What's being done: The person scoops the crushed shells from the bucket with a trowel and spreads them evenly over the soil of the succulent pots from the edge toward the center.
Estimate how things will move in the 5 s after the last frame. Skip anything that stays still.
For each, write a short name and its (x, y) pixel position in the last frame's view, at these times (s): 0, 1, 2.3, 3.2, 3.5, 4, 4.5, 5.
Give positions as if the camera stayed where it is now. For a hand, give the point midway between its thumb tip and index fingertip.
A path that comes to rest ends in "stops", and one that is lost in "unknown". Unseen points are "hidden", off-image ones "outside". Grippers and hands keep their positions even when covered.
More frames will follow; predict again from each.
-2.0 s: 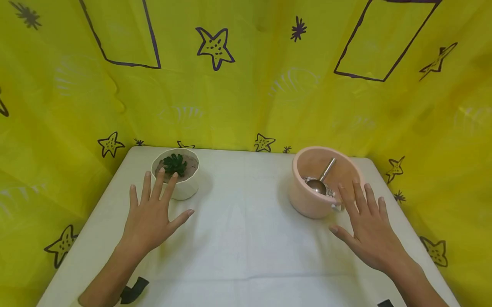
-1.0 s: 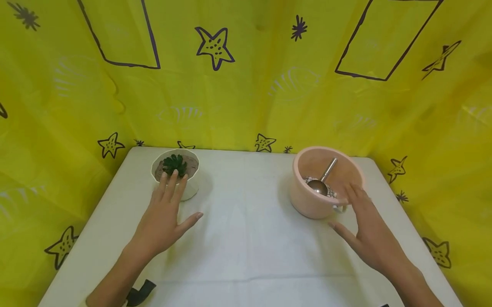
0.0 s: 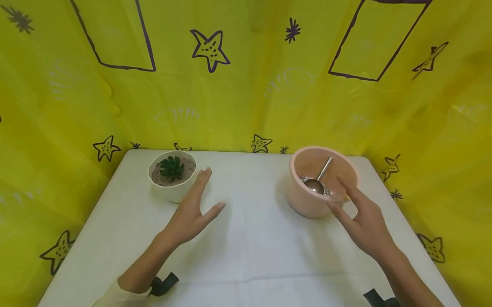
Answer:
left hand: (220, 187) (254, 184) (294, 177) (306, 178) stops
right hand: (338, 189) (346, 169) (335, 167) (325, 168) (325, 168) (325, 163) (329, 158) (338, 146)

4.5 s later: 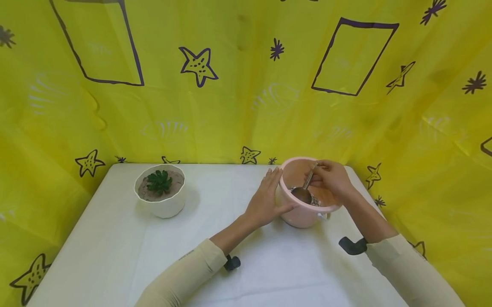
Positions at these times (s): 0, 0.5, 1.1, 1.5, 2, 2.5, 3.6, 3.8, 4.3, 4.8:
metal scoop trowel: (304, 190) (303, 181) (307, 177) (304, 181) (306, 181) (304, 181) (300, 182) (299, 183) stops
right hand: (315, 167) (322, 156) (315, 161) (311, 166) (319, 163) (321, 162) (321, 165) (320, 164) (316, 162) (314, 164)

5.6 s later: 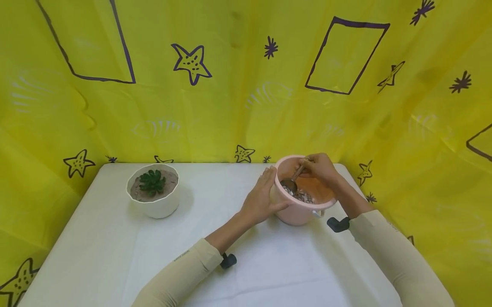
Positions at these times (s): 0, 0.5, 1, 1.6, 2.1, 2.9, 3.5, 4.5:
right hand: (303, 163) (303, 168) (304, 172) (305, 172) (306, 171) (307, 170) (315, 168) (326, 162)

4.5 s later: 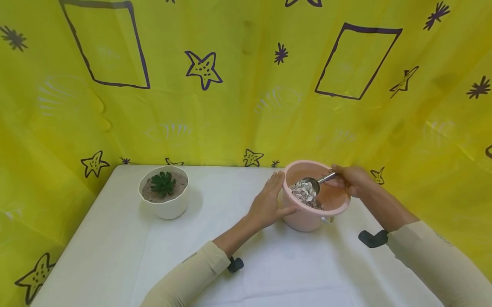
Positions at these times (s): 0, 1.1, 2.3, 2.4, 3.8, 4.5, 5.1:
metal scoop trowel: (307, 188) (312, 178) (321, 176) (319, 174) (261, 164) (242, 161) (216, 162)
left hand: (295, 190) (295, 190) (295, 189) (295, 189) (240, 193) (205, 187) (174, 186)
right hand: (335, 167) (345, 167) (356, 171) (354, 169) (293, 153) (275, 147) (249, 147)

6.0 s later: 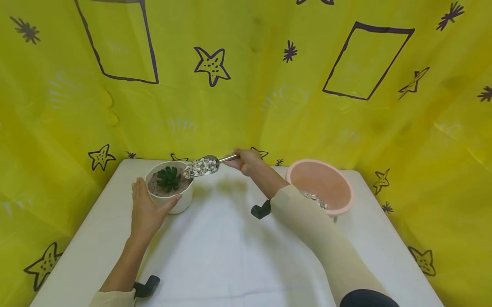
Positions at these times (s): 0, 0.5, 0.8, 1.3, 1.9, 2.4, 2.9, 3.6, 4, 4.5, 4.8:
right hand: (237, 150) (236, 147) (235, 145) (235, 143) (235, 142) (236, 141) (238, 140) stops

